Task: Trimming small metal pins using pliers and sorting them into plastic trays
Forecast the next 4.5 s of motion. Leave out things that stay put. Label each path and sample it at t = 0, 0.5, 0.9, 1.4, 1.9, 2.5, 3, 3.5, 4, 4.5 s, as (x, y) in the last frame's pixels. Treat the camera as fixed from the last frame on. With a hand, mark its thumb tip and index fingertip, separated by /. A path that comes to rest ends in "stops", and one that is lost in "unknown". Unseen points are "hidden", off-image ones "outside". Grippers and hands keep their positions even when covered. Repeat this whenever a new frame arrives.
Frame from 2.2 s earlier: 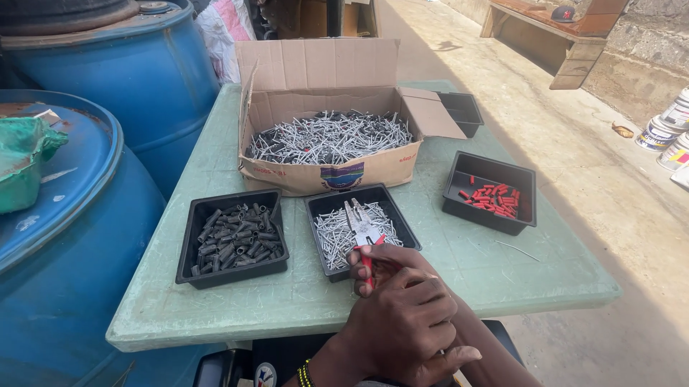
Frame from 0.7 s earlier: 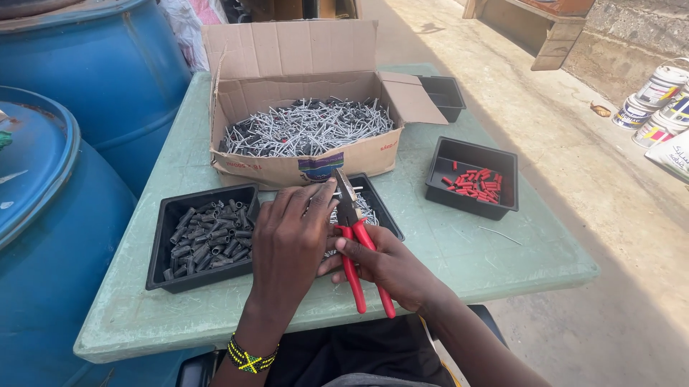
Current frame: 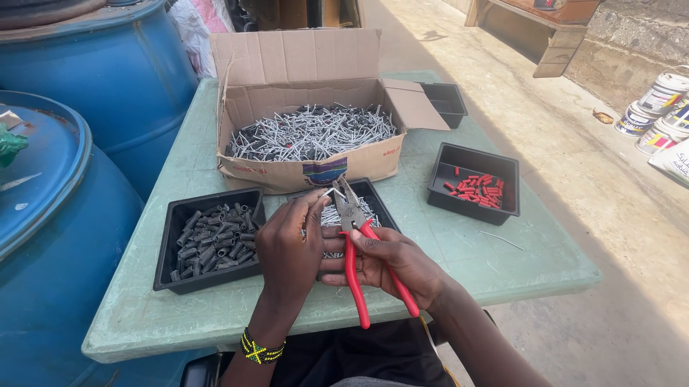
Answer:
red-handled pliers: (358, 229) (364, 229) (368, 225) (359, 231) (345, 242) (357, 238) (382, 216) (396, 224) (387, 231) (382, 235)
left hand: (323, 197)/(325, 195) (311, 199)/(325, 232) (325, 205)/(332, 216) (322, 212)/(329, 189) (310, 212)/(326, 189) (308, 221)/(336, 208) (280, 113)/(301, 110) (290, 114)/(309, 120) (299, 115)/(301, 119) (307, 107)/(303, 112)
right hand: (345, 230)/(323, 235) (343, 239)/(333, 242) (347, 233)/(340, 233) (357, 224)/(330, 235) (349, 231)/(314, 240) (360, 250)/(321, 234) (379, 229)/(346, 204) (391, 237)/(364, 211) (381, 243)/(356, 221) (377, 253)/(350, 225)

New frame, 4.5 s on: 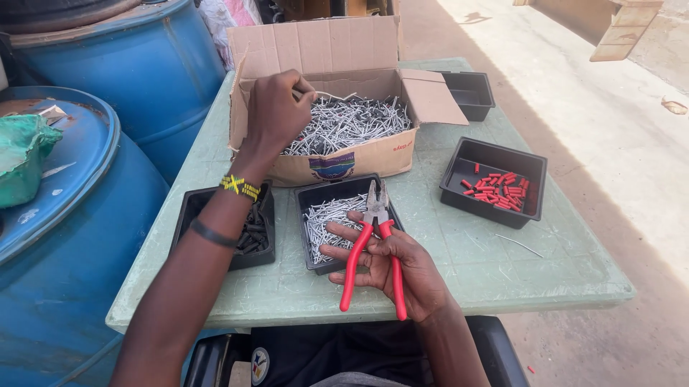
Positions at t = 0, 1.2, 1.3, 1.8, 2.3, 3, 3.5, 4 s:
red-handled pliers: (376, 229) (358, 243) (356, 242) (370, 236) (346, 229) (353, 219) (356, 222) (363, 230)
bent metal pin: (332, 96) (347, 207) (344, 207) (369, 205) (343, 202) (349, 184) (345, 188) (332, 184)
left hand: (312, 96)/(308, 101) (316, 210)/(323, 211) (314, 212)/(324, 212) (350, 226)/(353, 215) (423, 340)/(401, 299) (417, 303)/(386, 294) (333, 196)/(339, 186) (322, 186)/(332, 193)
right hand: (368, 247)/(346, 217) (355, 271)/(334, 233) (353, 272)/(332, 238) (364, 260)/(344, 244) (357, 221)/(332, 231) (348, 215)/(352, 220) (335, 234)/(328, 224) (354, 227)/(328, 241)

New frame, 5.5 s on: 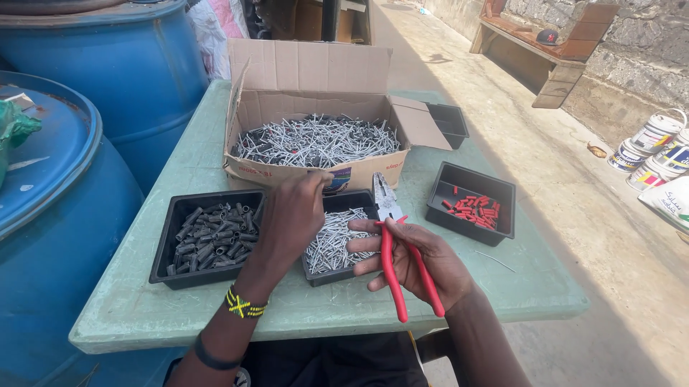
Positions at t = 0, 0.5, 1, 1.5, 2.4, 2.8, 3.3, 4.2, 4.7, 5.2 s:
red-handled pliers: (393, 227) (399, 227) (387, 227) (381, 235) (383, 239) (375, 230) (365, 236) (375, 240) (374, 242) (387, 234)
bent metal pin: hidden hidden (361, 115) (356, 184) (363, 208) (369, 206) (356, 209) (355, 197) (349, 200) (349, 200)
left hand: (320, 182)/(333, 178) (324, 132)/(332, 135) (342, 125)/(343, 125) (321, 186)/(342, 176) (356, 215)/(359, 199) (448, 320)/(416, 309) (461, 334)/(421, 320) (332, 204)/(341, 199) (339, 211)/(345, 211) (324, 212)/(334, 196)
right hand: (389, 222)/(348, 224) (393, 226)/(358, 224) (382, 224)/(352, 221) (379, 232)/(358, 233) (376, 227)/(349, 246) (374, 225)/(341, 235) (350, 233)/(368, 257) (366, 242)/(339, 243) (367, 242)/(353, 250) (382, 243)/(373, 248)

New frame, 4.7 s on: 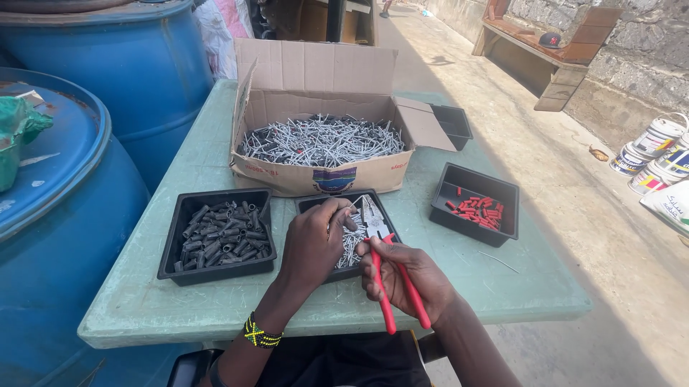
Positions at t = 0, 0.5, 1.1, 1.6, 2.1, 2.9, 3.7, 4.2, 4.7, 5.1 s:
red-handled pliers: (381, 243) (394, 235) (407, 229) (424, 219) (421, 223) (383, 254) (375, 257) (375, 253) (375, 221) (373, 223)
bent metal pin: hidden hidden hidden hidden (362, 94) (352, 209) (341, 231) (343, 225) (359, 189) (359, 188)
left hand: (346, 211)/(352, 211) (332, 212)/(341, 196) (331, 215)/(337, 201) (361, 130)/(368, 127) (367, 101)/(365, 93) (352, 214)/(346, 215) (351, 228)/(341, 231) (352, 225)/(343, 225) (431, 296)/(432, 282) (434, 330)/(421, 293)
right hand: (374, 242)/(360, 251) (389, 244)/(379, 249) (393, 230)/(380, 223) (420, 215)/(386, 210) (415, 217)/(379, 213) (373, 252)/(352, 254) (357, 255)/(342, 263) (361, 251)/(346, 262) (363, 221)/(340, 227) (363, 212)/(336, 220)

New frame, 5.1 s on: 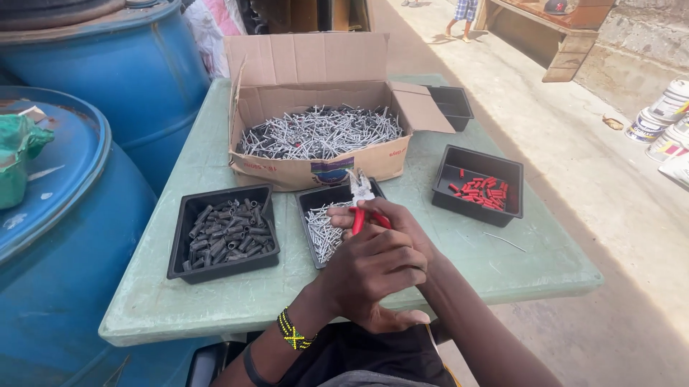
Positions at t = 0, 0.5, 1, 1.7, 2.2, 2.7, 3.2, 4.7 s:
red-handled pliers: (368, 213) (357, 204) (358, 199) (356, 205) (359, 222) (361, 220) (361, 221) (379, 214)
bent metal pin: (353, 177) (349, 169) (343, 165) (340, 168) (342, 190) (342, 190) (336, 189) hidden
left hand: (431, 316)/(418, 280) (434, 302)/(405, 286) (440, 276)/(402, 282) (430, 290)/(408, 277) (328, 191)/(334, 179) (333, 192)/(333, 199) (325, 185)/(329, 213) (309, 184)/(316, 181)
right hand: (359, 202)/(332, 211) (342, 193)/(352, 215) (341, 189)/(360, 217) (351, 221)/(336, 211) (347, 238)/(330, 228) (356, 220)/(332, 220) (353, 220)/(334, 223) (382, 205)/(348, 209)

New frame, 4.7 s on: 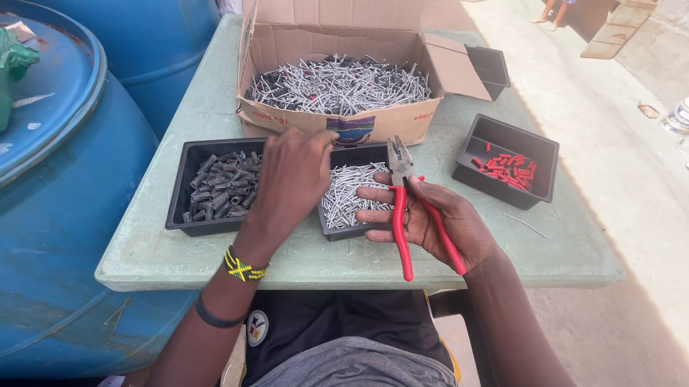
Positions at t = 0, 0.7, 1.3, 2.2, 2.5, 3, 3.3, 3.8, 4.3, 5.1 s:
red-handled pliers: (406, 186) (404, 192) (408, 193) (404, 188) (403, 175) (397, 182) (394, 178) (390, 180) (386, 188) (388, 190)
bent metal pin: hidden hidden hidden (352, 35) (368, 88) (365, 118) (370, 132) (362, 133) (364, 151) (368, 157)
left hand: (328, 144)/(335, 141) (284, 75)/(289, 72) (291, 69)/(285, 63) (338, 31)/(330, 40) (365, 80)/(364, 83) (346, 118)/(345, 122) (355, 136)/(353, 139) (338, 141)/(340, 141) (353, 148)/(356, 150) (357, 154)/(360, 155)
right hand: (412, 176)/(371, 176) (408, 180)/(369, 188) (411, 181)/(373, 189) (406, 173)/(375, 186) (409, 164)/(374, 167) (402, 169)/(368, 171) (398, 165)/(366, 167) (393, 170)/(366, 166) (385, 175)/(358, 177) (390, 174)/(360, 187)

